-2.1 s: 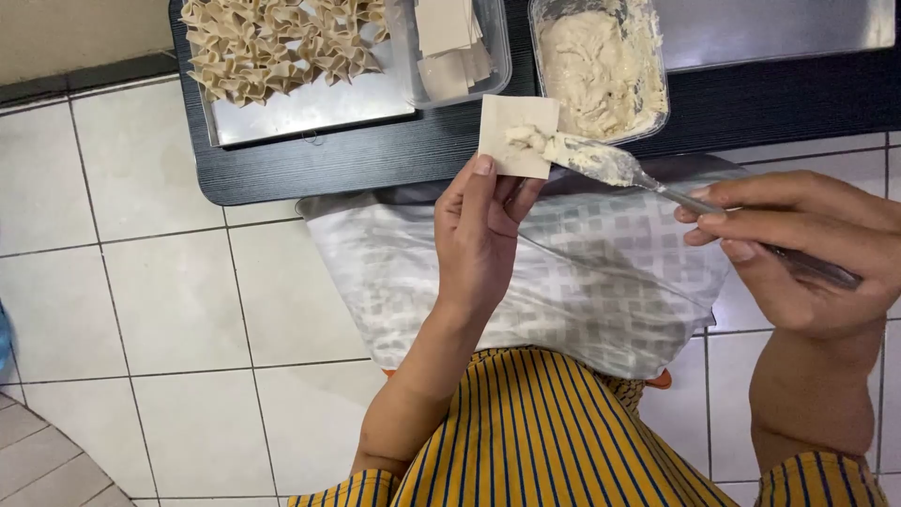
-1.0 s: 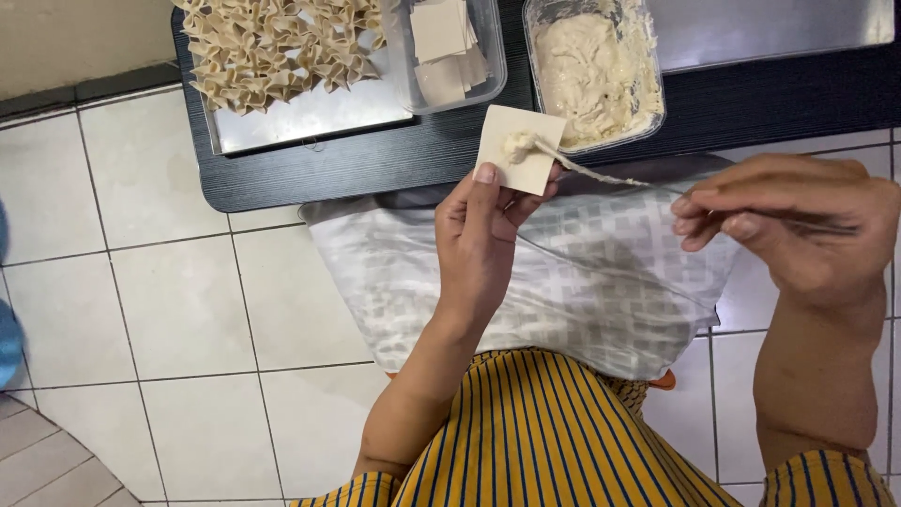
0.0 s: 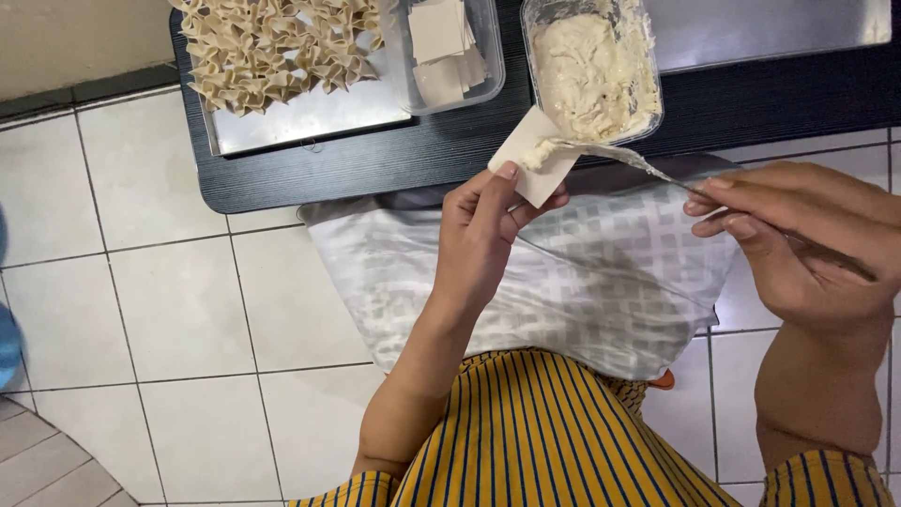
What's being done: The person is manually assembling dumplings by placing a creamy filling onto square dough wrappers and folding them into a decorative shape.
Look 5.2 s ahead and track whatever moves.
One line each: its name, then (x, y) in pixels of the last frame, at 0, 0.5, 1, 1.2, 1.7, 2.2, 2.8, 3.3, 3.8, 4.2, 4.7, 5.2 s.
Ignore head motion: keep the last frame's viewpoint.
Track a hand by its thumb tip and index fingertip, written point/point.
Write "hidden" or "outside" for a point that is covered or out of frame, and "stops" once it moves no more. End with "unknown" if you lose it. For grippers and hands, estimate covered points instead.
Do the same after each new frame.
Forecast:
metal fork: (683, 186) (690, 199) (726, 171) (742, 158) (720, 157) (657, 201) (682, 185) (700, 174) (639, 200) (661, 193) (663, 207) (732, 162)
dumpling wrapper with filling: (535, 155) (519, 156) (519, 150) (511, 148) (529, 149) (513, 144) (512, 148) (510, 148) (503, 139) (505, 141) (522, 146) (501, 136)
left hand: (511, 168)/(548, 178) (490, 161)/(521, 149) (491, 162)/(527, 142) (486, 160)/(518, 140) (505, 161)/(538, 146) (481, 163)/(523, 158) (481, 159)/(519, 159) (480, 157)/(521, 151) (471, 159)/(501, 137) (484, 175)/(501, 153) (499, 162)/(529, 153) (480, 151)/(512, 139)
right hand: (725, 217)/(705, 188) (722, 220)/(704, 218) (798, 206)/(769, 187) (833, 196)/(802, 177) (781, 188)/(753, 166) (693, 226)/(670, 210) (736, 218)/(703, 211) (765, 217)/(727, 195) (670, 224)/(652, 213) (702, 220)/(682, 211) (699, 232)/(676, 224) (825, 219)/(786, 182)

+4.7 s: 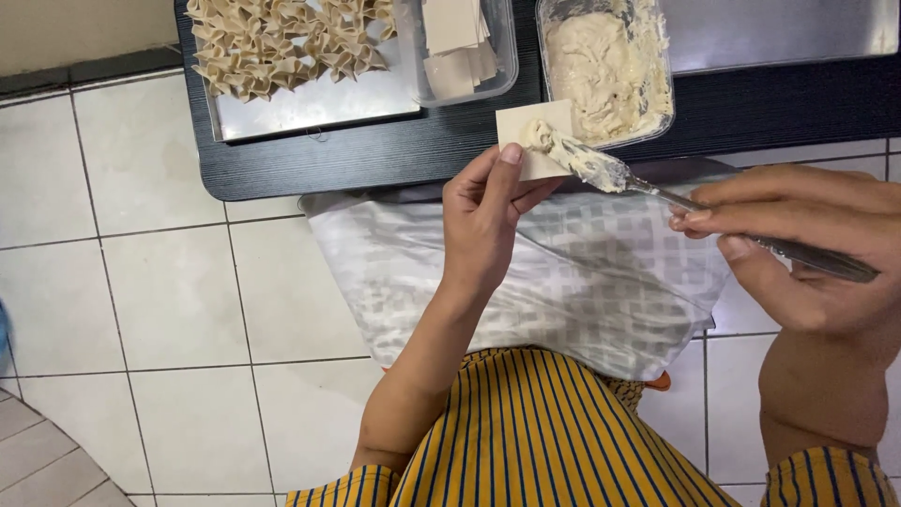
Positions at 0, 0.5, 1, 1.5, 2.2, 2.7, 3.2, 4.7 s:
metal fork: (683, 203) (749, 161) (791, 134) (777, 131) (676, 111) (714, 126) stops
dumpling wrapper with filling: (536, 139) (514, 129) (523, 134) (523, 134) (523, 146) (596, 181) (611, 182) (605, 182)
left hand: (513, 154)/(542, 147) (493, 143)/(524, 132) (496, 152)/(531, 137) (500, 157)/(525, 140) (499, 160)/(510, 127) (570, 185)/(588, 156) (589, 198)/(599, 145) (560, 213)/(556, 161)
right hand: (715, 229)/(692, 221) (839, 221)/(801, 184) (896, 216)/(853, 173) (835, 187)/(813, 155) (675, 127)/(671, 106) (626, 202)/(635, 169) (645, 196)/(651, 165) (639, 202)/(662, 170)

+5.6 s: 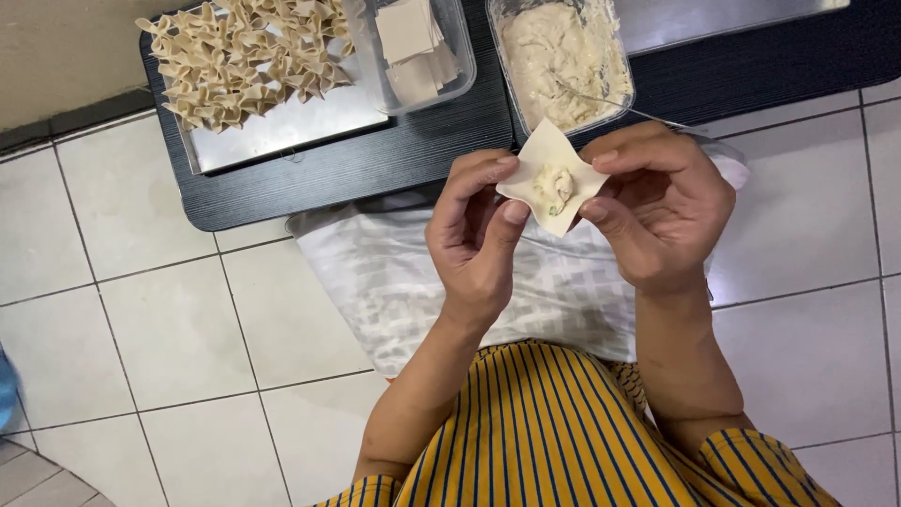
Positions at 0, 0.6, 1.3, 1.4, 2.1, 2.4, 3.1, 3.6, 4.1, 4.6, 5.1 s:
dumpling wrapper with filling: (552, 179) (559, 178) (558, 180) (556, 181) (546, 184) (552, 186) (554, 194) (554, 202) (555, 209) stops
left hand: (515, 201)/(508, 160) (526, 209)/(510, 164) (526, 212)/(507, 165) (525, 213)/(505, 165) (521, 212)/(504, 173) (522, 215)/(510, 177) (535, 222)/(515, 189) (532, 225)/(513, 198) (537, 230)/(511, 206) (533, 230)/(501, 205) (536, 229)/(502, 201)
right hand: (579, 192)/(604, 164) (574, 198)/(602, 156) (574, 196)/(595, 163) (569, 203)/(595, 166) (578, 207)/(592, 171) (568, 202)/(588, 164) (569, 200)/(591, 170) (565, 200)/(592, 175) (564, 207)/(599, 184) (568, 223)/(612, 187) (564, 217)/(606, 192)

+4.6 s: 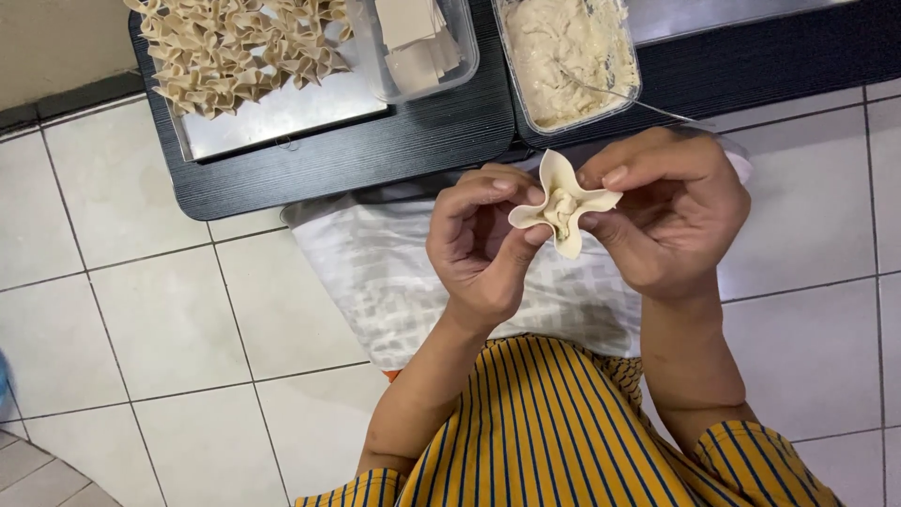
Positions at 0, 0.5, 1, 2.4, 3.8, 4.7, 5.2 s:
dumpling wrapper with filling: (563, 206) (562, 210) (562, 214) (546, 224) (524, 227) (514, 230) (439, 228)
left hand: (539, 225)/(507, 198) (542, 224)/(508, 194) (526, 233)/(520, 210) (521, 232)/(491, 210) (499, 236)/(472, 211) (493, 242)/(465, 217) (427, 234)/(401, 200)
right hand: (576, 217)/(621, 181) (571, 211)/(615, 186) (572, 213)/(610, 193) (550, 230)/(591, 195) (531, 231)/(574, 196) (518, 236)/(563, 201) (460, 241)/(465, 183)

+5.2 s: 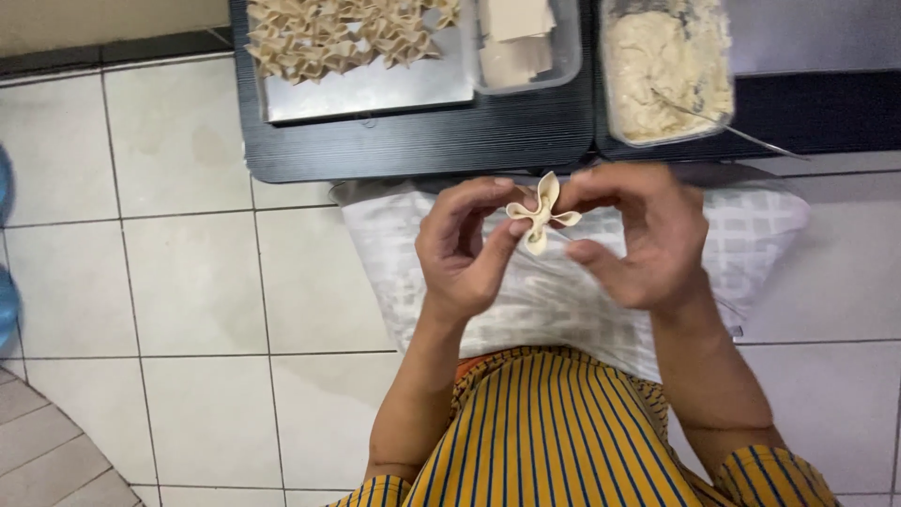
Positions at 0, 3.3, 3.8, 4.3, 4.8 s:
dumpling wrapper with filling: (542, 215) hidden hidden hidden (436, 168)
left hand: (527, 220)/(508, 183) (396, 184)/(407, 167) (397, 186)/(407, 171) (400, 172)/(406, 155) (424, 182)/(422, 159)

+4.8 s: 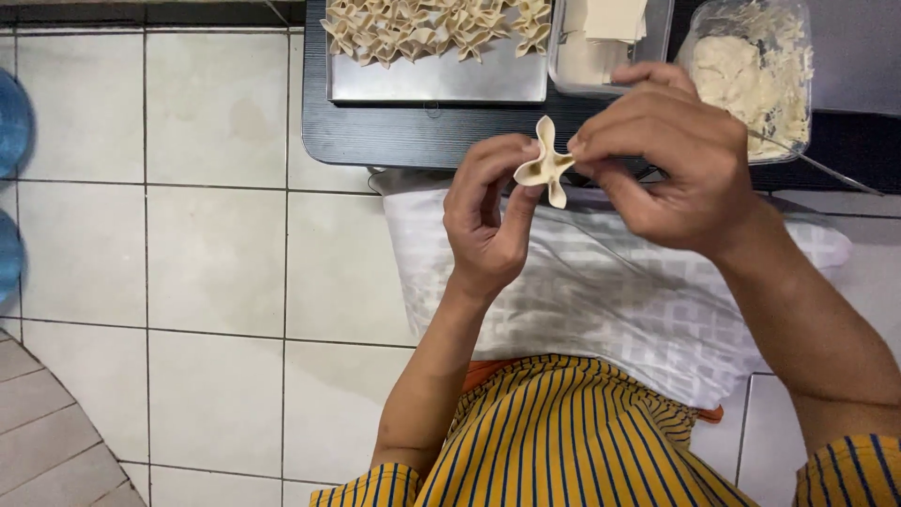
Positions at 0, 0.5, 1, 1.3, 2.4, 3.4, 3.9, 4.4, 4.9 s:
dumpling wrapper with filling: (548, 165) (585, 192) (586, 208) (579, 210) (503, 68) hidden hidden hidden hidden
left hand: (531, 178)/(532, 154) (568, 200)/(573, 183) (573, 211)/(572, 199) (566, 209)/(565, 201) (446, 147)/(455, 132) (454, 172)/(461, 157) (455, 171)/(466, 158) (477, 172)/(487, 159) (577, 174)/(587, 159)
right hand: (573, 144)/(580, 155) (591, 192)/(602, 184) (594, 210)/(634, 180) (588, 211)/(635, 180) (523, 58)/(517, 60) unknown

